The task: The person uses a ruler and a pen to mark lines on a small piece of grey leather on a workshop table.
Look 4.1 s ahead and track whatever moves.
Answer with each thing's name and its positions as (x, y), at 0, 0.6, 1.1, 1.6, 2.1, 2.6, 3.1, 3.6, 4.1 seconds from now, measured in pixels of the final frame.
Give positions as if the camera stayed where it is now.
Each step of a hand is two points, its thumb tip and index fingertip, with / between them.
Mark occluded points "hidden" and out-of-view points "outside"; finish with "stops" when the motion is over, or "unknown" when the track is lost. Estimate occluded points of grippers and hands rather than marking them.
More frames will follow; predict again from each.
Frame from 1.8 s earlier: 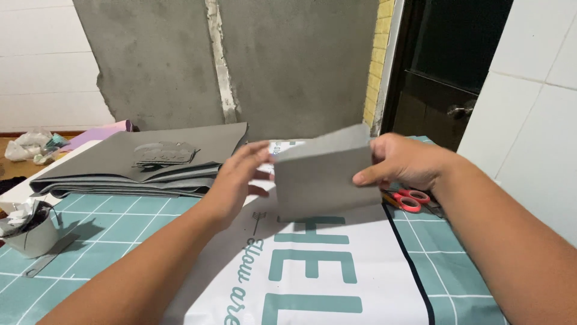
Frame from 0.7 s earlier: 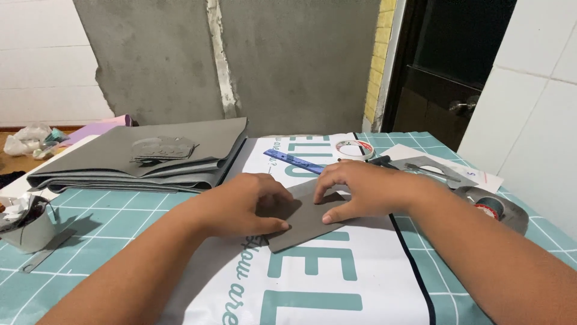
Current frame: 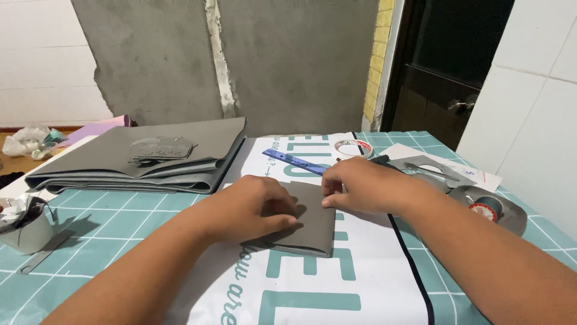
folded grey leather piece: (304, 218) (303, 219) (315, 220) (323, 218) (331, 221) (325, 220) (329, 226) (317, 224) (310, 222)
small flat grey leather piece: (258, 227) (262, 223) (277, 229) (288, 228) (282, 228) (263, 234) (254, 223) stops
left hand: (294, 220)/(297, 208) (265, 211)/(274, 204) (288, 236)/(296, 222) (299, 218)/(293, 211) (313, 232)/(325, 216) (275, 188)/(279, 168) (352, 225)/(357, 221) (338, 220)/(338, 205) (328, 219)/(332, 199)
right hand: (325, 202)/(326, 198) (319, 212)/(321, 193) (327, 205)/(325, 193) (331, 201)/(316, 165) (369, 180)/(351, 180) (347, 188)/(337, 157) (350, 199)/(349, 203) (370, 174)/(356, 172) (405, 153)/(405, 155)

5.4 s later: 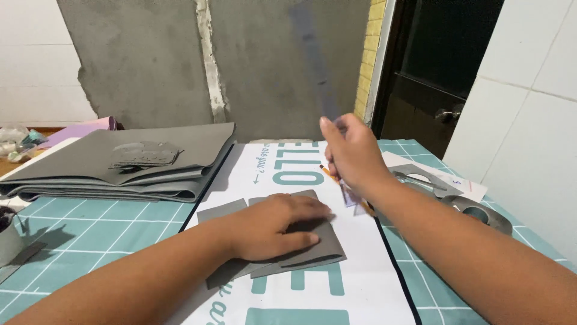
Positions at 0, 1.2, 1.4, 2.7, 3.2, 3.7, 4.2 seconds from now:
folded grey leather piece: (296, 232) (285, 227) (276, 222) stops
blue transparent ruler: (326, 104) (365, 104) (425, 141) (383, 273) (399, 288) (388, 247) (370, 266)
left hand: (322, 235)/(336, 218) (309, 228)/(305, 196) (300, 218)/(297, 187) (295, 212)/(294, 183) (295, 213)/(294, 184) (293, 209)/(287, 182) (299, 225)/(285, 184)
right hand: (324, 120)/(326, 130) (332, 186)/(334, 179) (320, 188)/(323, 183) (347, 277)/(317, 223) (377, 299)/(335, 238) (320, 225)/(303, 195) (325, 268)/(300, 210)

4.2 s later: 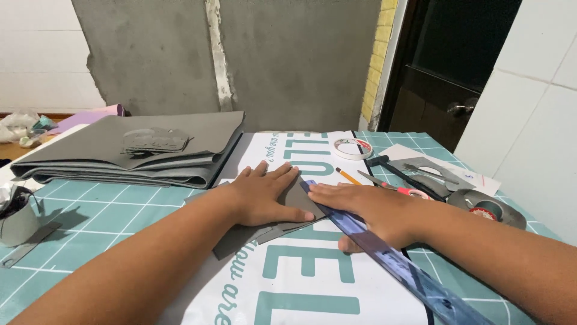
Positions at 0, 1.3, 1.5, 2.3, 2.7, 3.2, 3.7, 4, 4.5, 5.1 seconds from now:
blue transparent ruler: (383, 253) (385, 230) (372, 241) (398, 267) (417, 282) (389, 231) (375, 247) (387, 258) (400, 270) (395, 233)
orange pencil: (368, 191) hidden hidden (392, 211) (398, 214) stops
left hand: (311, 212)/(296, 172) (316, 218)/(289, 168) (314, 220)/(288, 169) (313, 221)/(288, 164) (310, 202)/(289, 166) (305, 200)/(289, 169) (311, 213)/(286, 168) stops
right hand: (338, 254)/(311, 198) (308, 192)/(305, 167) (333, 252)/(302, 183) (365, 283)/(323, 214) (385, 300)/(332, 227) (324, 213)/(308, 171) (329, 257)/(303, 192) (343, 262)/(309, 197) (363, 284)/(323, 218) (343, 235)/(319, 173)

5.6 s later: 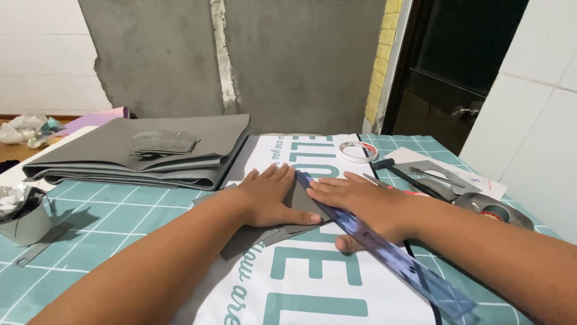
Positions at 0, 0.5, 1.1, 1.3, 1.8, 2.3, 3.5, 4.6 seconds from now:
blue transparent ruler: (374, 242) (393, 263) (474, 246) (471, 140) (352, 221) (341, 223) (342, 226) (337, 216)
left hand: (319, 219)/(292, 172) (318, 220)/(294, 167) (320, 219)/(292, 170) (322, 213)/(295, 170) (321, 223)/(300, 176) (325, 228)/(304, 178) (322, 227)/(305, 178) (340, 235)/(315, 185)
right hand: (328, 249)/(309, 194) (356, 274)/(321, 210) (411, 268)/(358, 216) (381, 130)/(347, 128) (346, 178)/(317, 171) (323, 191)/(320, 173) (334, 232)/(323, 207) (356, 173)/(343, 176)

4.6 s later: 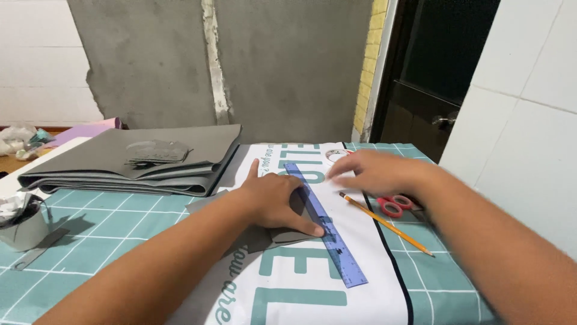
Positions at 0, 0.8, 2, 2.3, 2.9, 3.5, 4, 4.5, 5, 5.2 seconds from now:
blue transparent ruler: (321, 218) (323, 218) (323, 221) (322, 221) (322, 221) (324, 220) (330, 210) (348, 198) stops
small black hammer: hidden (378, 154) (341, 167) (340, 169) (345, 165) (345, 168) (337, 184) (340, 178) (340, 162) (339, 163)
left hand: (322, 234)/(301, 190) (323, 224)/(298, 185) (322, 224)/(289, 156) (321, 224)/(288, 156) (322, 223)/(291, 157) (319, 198)/(292, 161) (297, 220)/(285, 170) (305, 217)/(295, 188) (303, 216)/(292, 185) (303, 214)/(289, 181)
right hand: (337, 177)/(326, 181) (380, 165)/(378, 156) (350, 173)/(340, 169) (350, 172)/(340, 168) (353, 175)/(342, 173) (349, 177)/(342, 178) (319, 209)/(342, 186) (354, 178)/(340, 171) (350, 169)/(342, 157) (352, 169)/(339, 161)

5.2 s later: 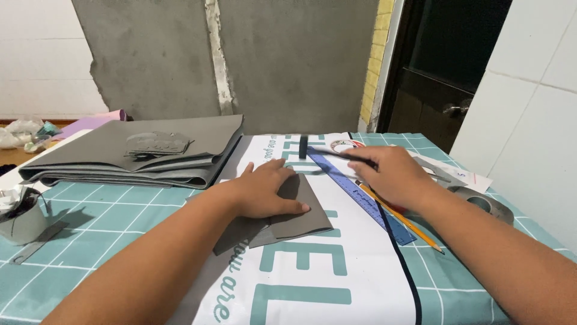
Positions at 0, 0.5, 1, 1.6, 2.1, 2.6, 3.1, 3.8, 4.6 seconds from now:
folded grey leather piece: (288, 209) (281, 197) (280, 197) (276, 194) (276, 193) (280, 195) (288, 188) (300, 186) (319, 179)
small black hammer: (343, 154) (347, 138) (341, 171) (350, 164) (359, 179) (368, 177) hidden hidden hidden
orange pencil: (398, 215) (398, 215) (398, 215) (398, 215) (398, 215) (398, 215) (374, 224) (378, 230) (378, 230)
left hand: (306, 207)/(292, 173) (300, 195)/(282, 173) (299, 193)/(282, 170) (294, 188)/(274, 169) (295, 189)/(279, 166) (309, 193)/(313, 188) (309, 169)/(312, 166) (301, 162)/(300, 157) (305, 156)/(294, 153)
right hand: (357, 160)/(344, 152) (363, 150)/(353, 151) (355, 173)/(352, 184) (369, 167)/(357, 178) (377, 175)/(367, 188) (373, 182)/(375, 181) (321, 167)/(321, 164) (328, 150)/(339, 149) (322, 163)/(337, 159)

